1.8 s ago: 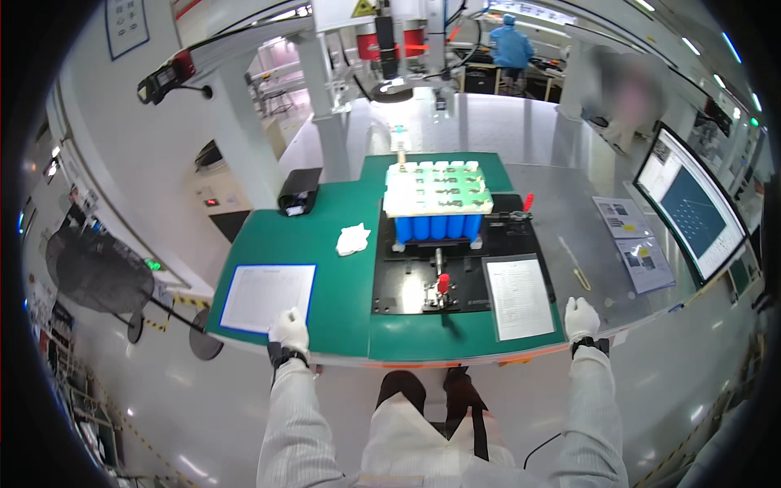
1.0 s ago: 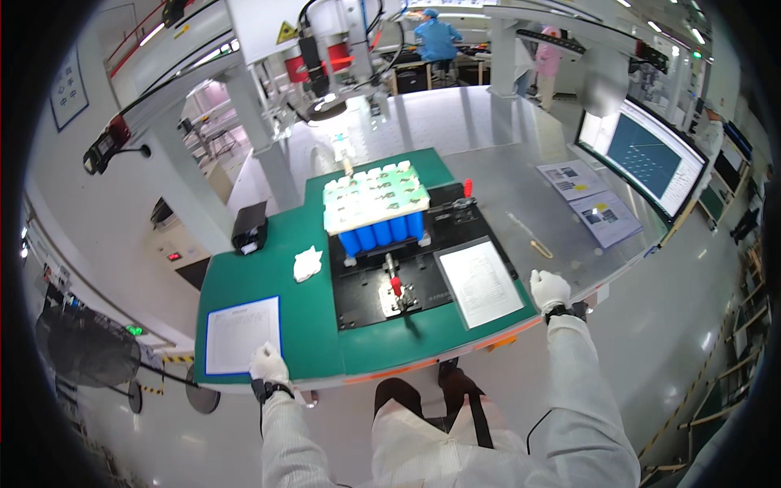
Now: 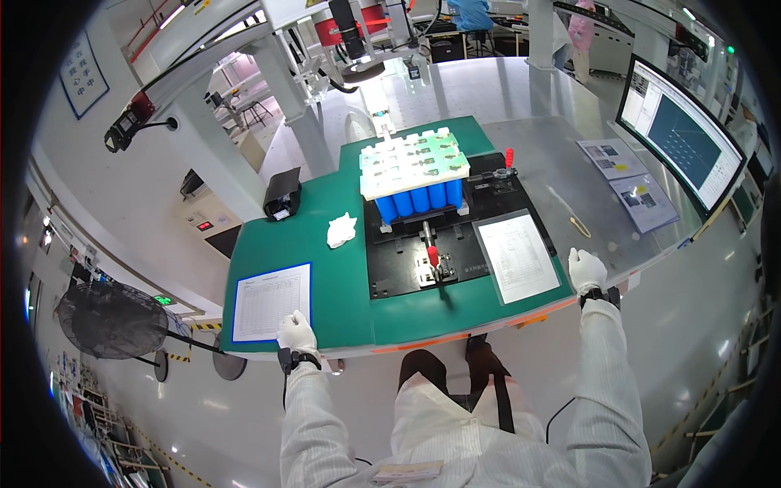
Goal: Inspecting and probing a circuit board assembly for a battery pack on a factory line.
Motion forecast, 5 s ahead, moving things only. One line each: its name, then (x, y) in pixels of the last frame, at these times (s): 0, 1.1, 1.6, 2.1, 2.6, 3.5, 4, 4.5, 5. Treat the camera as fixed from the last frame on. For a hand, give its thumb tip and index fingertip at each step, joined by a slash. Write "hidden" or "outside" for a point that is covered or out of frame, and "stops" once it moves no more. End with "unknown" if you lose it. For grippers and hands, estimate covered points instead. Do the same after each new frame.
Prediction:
left hand: (295, 311)/(298, 321) (296, 312)/(297, 321) (295, 312)/(296, 320) (296, 312)/(297, 320) (295, 311)/(296, 316) (383, 346)/(382, 345) (458, 387)/(454, 388) (467, 385)/(461, 385) (468, 382)/(462, 385)
right hand: (574, 250)/(578, 263) (574, 250)/(579, 262) (574, 250)/(578, 262) (574, 249)/(578, 261) (569, 249)/(569, 261) (511, 344)/(524, 336) (481, 377)/(489, 371) (486, 365)/(495, 349) (484, 362)/(492, 345)

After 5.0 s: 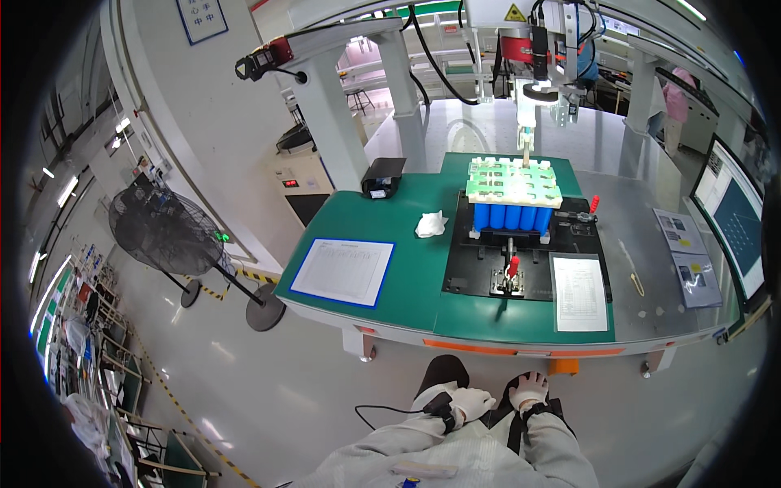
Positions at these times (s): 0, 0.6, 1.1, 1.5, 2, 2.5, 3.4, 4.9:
left hand: (494, 400)/(486, 403) (495, 400)/(488, 402) (494, 401)/(487, 403) (470, 429)/(465, 427) (467, 429)/(461, 424) (483, 428)/(475, 421) (470, 428)/(466, 423) (443, 392)/(433, 395)
right hand: (512, 390)/(524, 377) (514, 386)/(522, 379) (513, 390)/(520, 384) (491, 428)/(496, 427) (489, 424)/(502, 417) (501, 423)/(515, 414) (507, 421)/(528, 402) (524, 405)/(527, 405)

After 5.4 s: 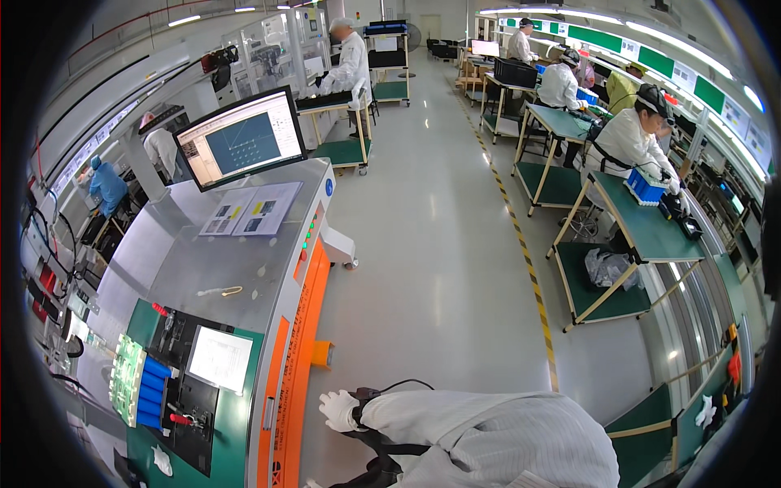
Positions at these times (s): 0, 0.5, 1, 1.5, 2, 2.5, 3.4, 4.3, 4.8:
left hand: (309, 478)/(315, 487) (305, 475)/(308, 481) (329, 474)/(327, 475) (328, 474)/(320, 474) (329, 472)/(323, 473) (338, 472)/(336, 472) (337, 472)/(338, 474) (345, 460)/(345, 469) (337, 453)/(332, 453)
right hand: (331, 422)/(329, 410) (334, 428)/(330, 416) (337, 422)/(334, 411) (326, 415)/(319, 404) (326, 410)/(324, 400) (336, 412)/(334, 403) (336, 407)/(336, 400) (329, 407)/(328, 396) (314, 421)/(302, 410)

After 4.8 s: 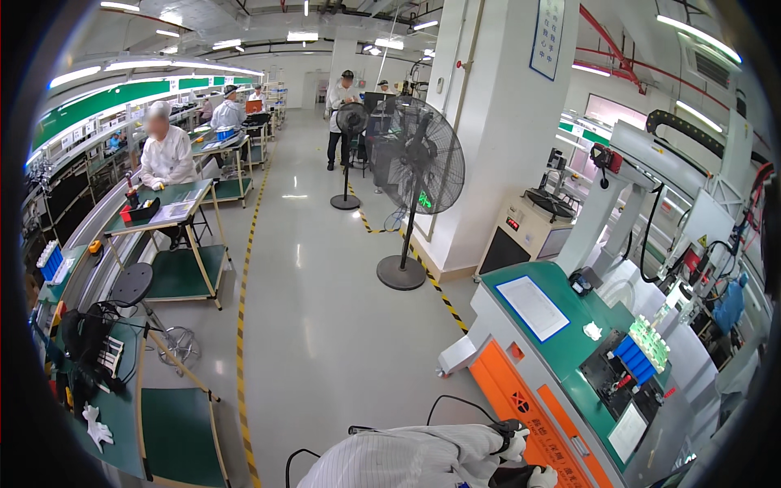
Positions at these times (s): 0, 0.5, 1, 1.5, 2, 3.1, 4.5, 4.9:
left hand: (515, 461)/(514, 457) (525, 447)/(524, 444) (509, 438)/(507, 437) (509, 438)/(506, 435) (504, 437)/(500, 433) (496, 438)/(490, 437) stops
right hand: (537, 465)/(548, 463) (541, 463)/(551, 462) (535, 462)/(540, 463) (533, 462)/(539, 463) (527, 476)/(535, 478) (526, 474)/(527, 480) stops

